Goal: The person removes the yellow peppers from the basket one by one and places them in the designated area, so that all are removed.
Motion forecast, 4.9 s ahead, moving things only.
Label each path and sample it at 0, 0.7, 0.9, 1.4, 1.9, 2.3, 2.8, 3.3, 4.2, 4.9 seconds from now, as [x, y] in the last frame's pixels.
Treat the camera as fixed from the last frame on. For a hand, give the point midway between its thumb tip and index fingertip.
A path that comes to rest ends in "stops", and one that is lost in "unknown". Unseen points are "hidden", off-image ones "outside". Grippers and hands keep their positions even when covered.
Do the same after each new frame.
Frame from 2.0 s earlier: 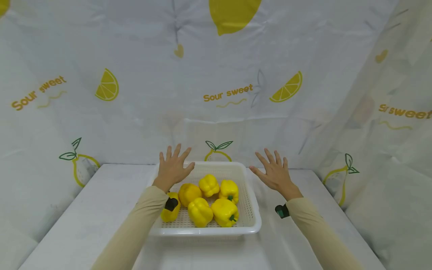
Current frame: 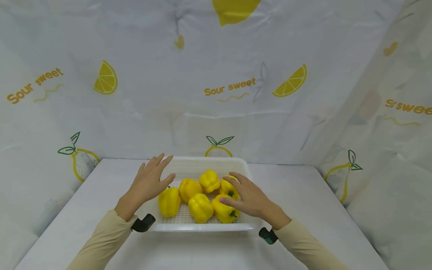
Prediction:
yellow bell pepper: [225, 209] [225, 209] [223, 208] [223, 208] [220, 204] [219, 203] [221, 203] [221, 201] [221, 199] [223, 197]
left hand: [177, 166] [167, 177] [164, 180] [161, 187] stops
right hand: [227, 190] [224, 209] [225, 211] [227, 212] [226, 209] [224, 207] [224, 207] [225, 205] [223, 202] [224, 198]

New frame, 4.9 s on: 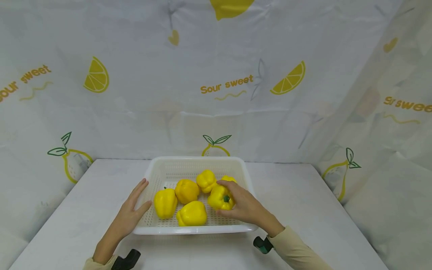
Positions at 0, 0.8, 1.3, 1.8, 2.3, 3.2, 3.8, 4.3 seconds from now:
yellow bell pepper: [221, 198] [221, 198] [222, 198] [221, 198] [222, 197] [227, 190] [235, 183] [246, 176]
right hand: [222, 198] [221, 199] [221, 200] [220, 200] [224, 199] [229, 189] [239, 183] [249, 176]

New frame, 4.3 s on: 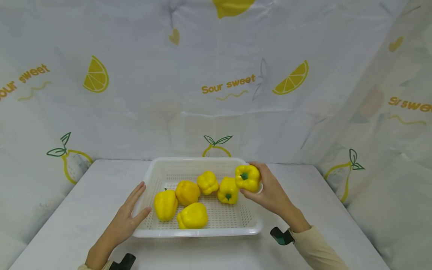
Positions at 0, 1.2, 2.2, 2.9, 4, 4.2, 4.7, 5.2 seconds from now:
yellow bell pepper: [248, 178] [258, 169] [261, 169] [260, 170] [260, 174] stops
right hand: [251, 178] [262, 169] [265, 170] stops

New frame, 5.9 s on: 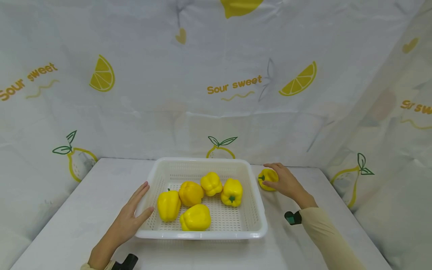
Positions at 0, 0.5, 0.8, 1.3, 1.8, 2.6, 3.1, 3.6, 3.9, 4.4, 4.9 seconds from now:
right hand: [270, 175] [265, 174] [262, 173] [255, 174] [249, 179] [240, 188] [237, 192] stops

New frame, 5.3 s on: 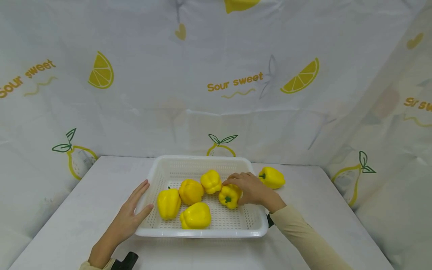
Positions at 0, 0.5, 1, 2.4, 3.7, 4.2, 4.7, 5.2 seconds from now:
yellow bell pepper: [230, 196] [228, 197] [228, 197] [228, 189] [239, 183] [248, 179] [257, 178] [264, 178]
right hand: [235, 196] [233, 198] [233, 199] [230, 190] [241, 184] [249, 180] [258, 178] [267, 179]

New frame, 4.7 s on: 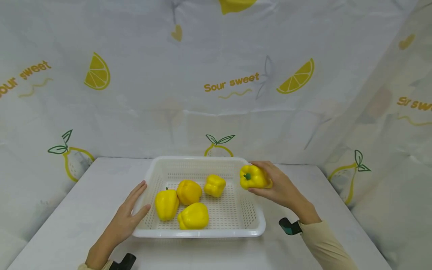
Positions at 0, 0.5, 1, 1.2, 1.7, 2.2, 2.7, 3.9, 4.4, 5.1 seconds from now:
yellow bell pepper: [254, 178] [261, 178] [266, 180] [268, 180] [272, 186] [273, 193] stops
right hand: [256, 178] [264, 178] [269, 179] [271, 180] [276, 186] [276, 192] [275, 194] [276, 194] [277, 194] [278, 191]

